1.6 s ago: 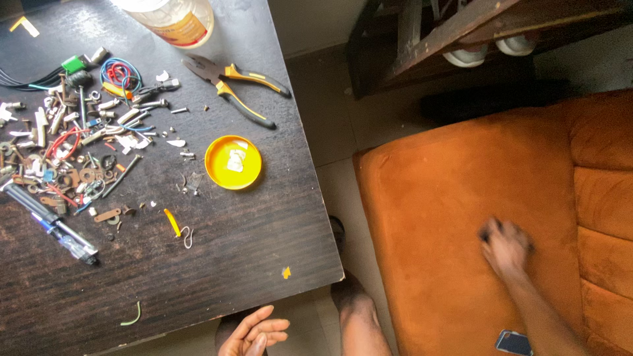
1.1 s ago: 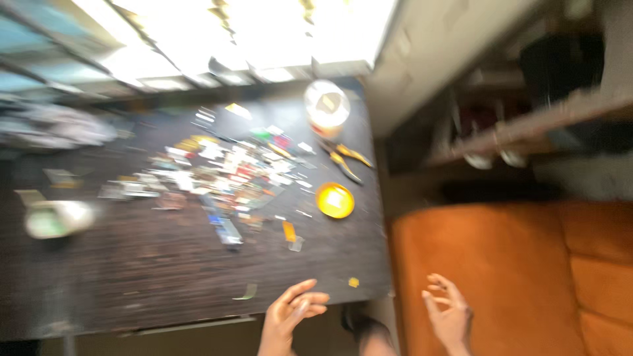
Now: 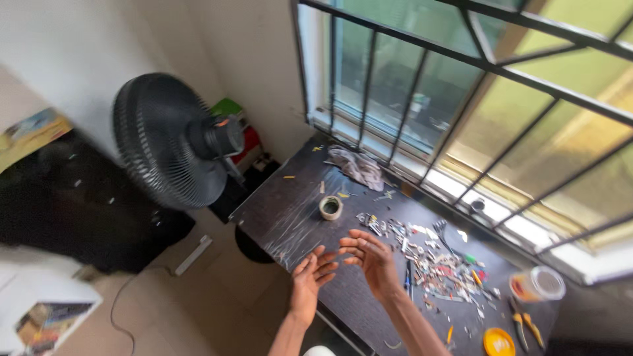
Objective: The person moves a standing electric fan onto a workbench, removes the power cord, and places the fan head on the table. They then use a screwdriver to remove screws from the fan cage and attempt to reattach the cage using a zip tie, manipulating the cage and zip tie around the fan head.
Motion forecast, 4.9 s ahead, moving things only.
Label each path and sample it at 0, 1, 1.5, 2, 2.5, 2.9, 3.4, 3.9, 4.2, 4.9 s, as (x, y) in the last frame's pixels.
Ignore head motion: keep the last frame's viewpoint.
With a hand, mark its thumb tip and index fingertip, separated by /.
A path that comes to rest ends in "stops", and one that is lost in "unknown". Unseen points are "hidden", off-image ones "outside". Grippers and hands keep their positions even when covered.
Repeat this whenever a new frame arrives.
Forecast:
black standing fan: (178, 140) (178, 140) (194, 154) (188, 158) (136, 176) (118, 225) (181, 310) outside outside outside
black fan power cord: (211, 136) (211, 136) (211, 136) (208, 138) (155, 169) (136, 244) outside outside outside outside
left hand: (312, 256)/(323, 248) (142, 236)/(158, 228) (157, 196)/(172, 197) (173, 197)/(179, 198) (109, 228)/(115, 230) (94, 259)/(99, 265) (158, 301)/(160, 312) outside outside outside
right hand: (362, 242)/(351, 234) (230, 206)/(227, 198) (242, 180)/(246, 173) (234, 178)/(228, 165) (198, 198)/(200, 192) (211, 253)/(208, 245) outside outside outside outside

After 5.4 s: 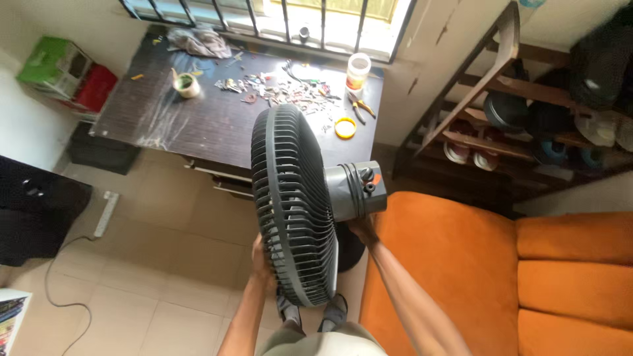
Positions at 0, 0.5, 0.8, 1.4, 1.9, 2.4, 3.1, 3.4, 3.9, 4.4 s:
black standing fan: (304, 203) (306, 199) (305, 200) (306, 202) (299, 217) (294, 208) (306, 207) (301, 203) (289, 198) (296, 198)
black fan power cord: (354, 190) (355, 186) (355, 185) (359, 186) (351, 195) (350, 195) (356, 185) (355, 184) (355, 188) (375, 188)
left hand: (267, 229)/(278, 223) (283, 229)/(301, 233) (271, 219)/(289, 216) (256, 224)/(278, 210) (317, 263)/(250, 214) (298, 246)/(245, 194) (241, 229)/(253, 213) (245, 201)/(245, 191) (382, 256)/(383, 232) (359, 220)/(352, 178)
right hand: (342, 212)/(345, 200) (344, 219)/(343, 209) (361, 223)/(358, 211) (365, 219)/(371, 200) (354, 223)/(372, 191) (351, 226)/(377, 191) (365, 214)/(379, 189) (376, 218)/(374, 214) (366, 191)/(371, 189) (378, 203)/(385, 186)

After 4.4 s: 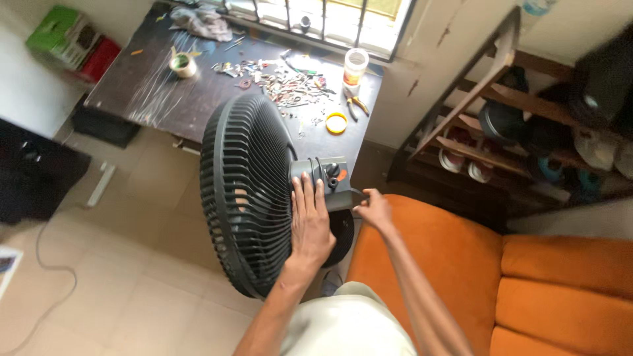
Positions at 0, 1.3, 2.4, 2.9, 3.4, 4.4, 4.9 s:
black standing fan: (262, 195) (267, 197) (266, 196) (268, 196) (268, 197) (267, 201) (287, 191)
small black fan knob pin: hidden (339, 176) (339, 176) (339, 176) (338, 176) (324, 165) (208, 208)
black fan power cord: (354, 192) (377, 156) (375, 152) (342, 276) (342, 276) hidden hidden
left hand: (320, 223)/(316, 180) (328, 212)/(324, 187) (336, 209)/(315, 178) (338, 216)/(325, 181) (344, 210)/(325, 176) (345, 217)/(325, 187) (226, 240)/(201, 215)
right hand: (355, 207)/(365, 191) (383, 157)/(384, 161) (387, 164)/(384, 175) (357, 186)/(357, 184) (335, 182)/(339, 184) (340, 147)/(336, 155) (263, 186)/(246, 187)

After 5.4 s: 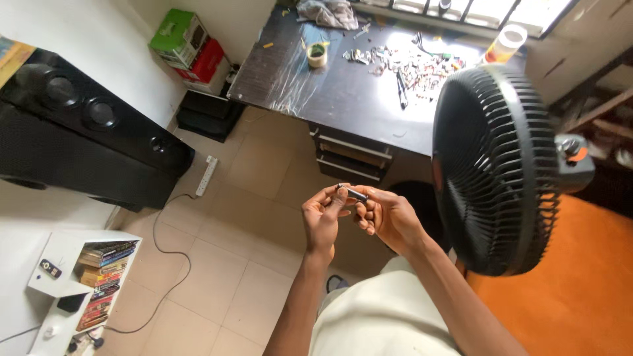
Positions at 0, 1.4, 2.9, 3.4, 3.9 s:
black standing fan: (500, 170) (500, 170) (500, 170) (500, 170) (485, 187)
small black fan knob pin: (356, 195) (337, 93) (373, 83) stops
left hand: (343, 189)/(348, 187) (340, 101)/(341, 102) (379, 90)/(384, 93) (413, 122)/(418, 128) (464, 112)/(467, 127)
right hand: (371, 187)/(350, 190) (368, 92)/(366, 93) (399, 134)/(397, 135) (417, 196)/(419, 195) (496, 287)/(499, 257)

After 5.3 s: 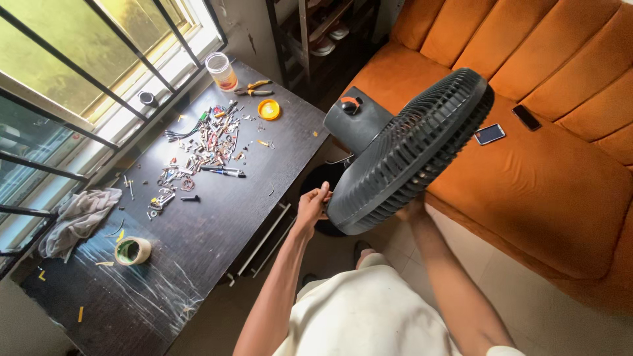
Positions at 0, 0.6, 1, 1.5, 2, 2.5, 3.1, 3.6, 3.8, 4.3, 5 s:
black standing fan: (405, 150) (387, 169) (427, 183) (459, 209) (502, 146) (296, 143) (225, 185) (186, 232) (187, 236) (190, 250) (164, 265)
left hand: (326, 184)/(330, 198) (332, 103)/(343, 110) (361, 119)/(372, 130) (389, 143)/(390, 142) (381, 125)/(398, 120) (237, 187)/(255, 169) (191, 241)/(211, 224) (170, 270)/(190, 253) (182, 274)/(200, 257) (268, 251)/(282, 243) (271, 257)/(283, 248)
right hand: (407, 163)/(388, 165) (392, 166)/(374, 169) (425, 185)/(404, 182) (440, 240)/(421, 226) (486, 201)/(464, 185) (390, 177)/(374, 176) (305, 191)/(304, 196) (227, 225)/(241, 218) (224, 225)/(239, 220) (245, 219)/(265, 214) (346, 235)/(352, 247)

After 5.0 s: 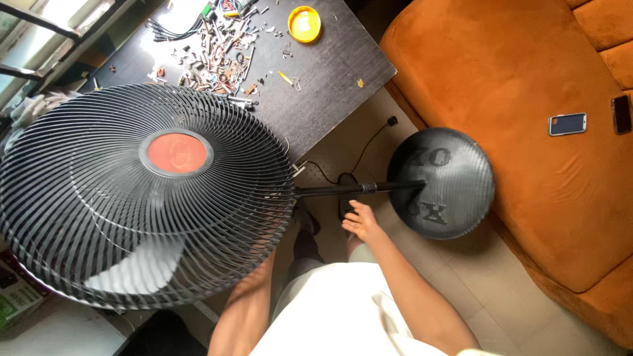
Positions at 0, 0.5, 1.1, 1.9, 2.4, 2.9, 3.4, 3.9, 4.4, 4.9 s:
black standing fan: (148, 196) (148, 163) (161, 173) (184, 165) (169, 180) (176, 179) (176, 182) (164, 190) (149, 189) (172, 162)
left hand: (268, 206)/(281, 196) (257, 169)/(275, 161) (277, 138)/(288, 129) (243, 202)/(259, 198) (47, 259)/(89, 216) (79, 252)/(106, 223) (108, 261)/(126, 252) (130, 238)/(90, 271) (115, 235)/(74, 256) (209, 138)/(193, 126)
right hand: (354, 199)/(356, 208) (364, 150)/(366, 157) (363, 92)/(366, 95) (292, 85)/(297, 98) (248, 108)/(236, 115) (265, 116)/(253, 122) (267, 145)/(253, 132) (255, 133)/(245, 123) (243, 145)/(237, 117) (285, 96)/(282, 97)

